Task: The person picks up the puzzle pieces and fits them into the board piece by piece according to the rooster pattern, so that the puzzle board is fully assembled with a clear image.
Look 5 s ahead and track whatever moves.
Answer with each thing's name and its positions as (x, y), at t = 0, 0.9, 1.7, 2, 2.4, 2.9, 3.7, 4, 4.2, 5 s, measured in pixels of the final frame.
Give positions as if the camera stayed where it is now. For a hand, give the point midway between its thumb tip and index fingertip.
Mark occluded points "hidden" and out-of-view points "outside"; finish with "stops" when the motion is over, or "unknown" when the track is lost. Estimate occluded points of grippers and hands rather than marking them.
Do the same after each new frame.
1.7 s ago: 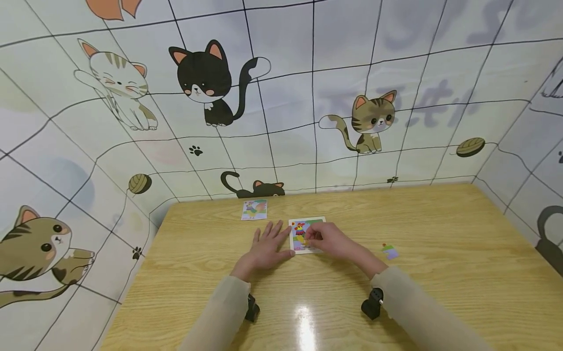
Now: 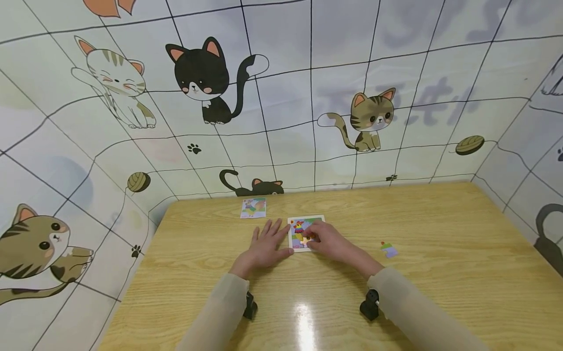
right hand: (309, 242) (310, 243) (310, 244) (310, 244) (310, 243) (309, 243) (340, 236) (367, 238) (379, 241) (389, 246)

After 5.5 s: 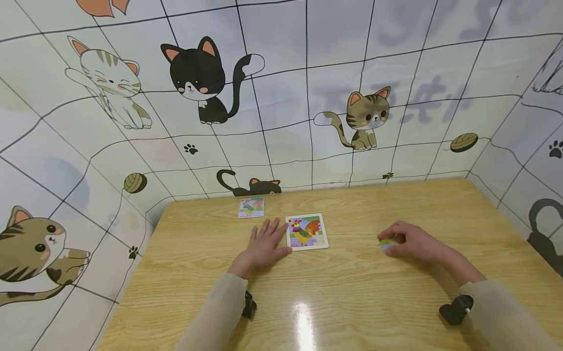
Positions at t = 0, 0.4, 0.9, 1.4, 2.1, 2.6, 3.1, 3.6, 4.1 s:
green and lavender puzzle piece: (385, 245) (386, 244) (386, 244) (383, 240) (348, 234) (322, 237) (318, 238) stops
right hand: (385, 245) (385, 244) (388, 246) (381, 237) (349, 230) (326, 233) (321, 235) stops

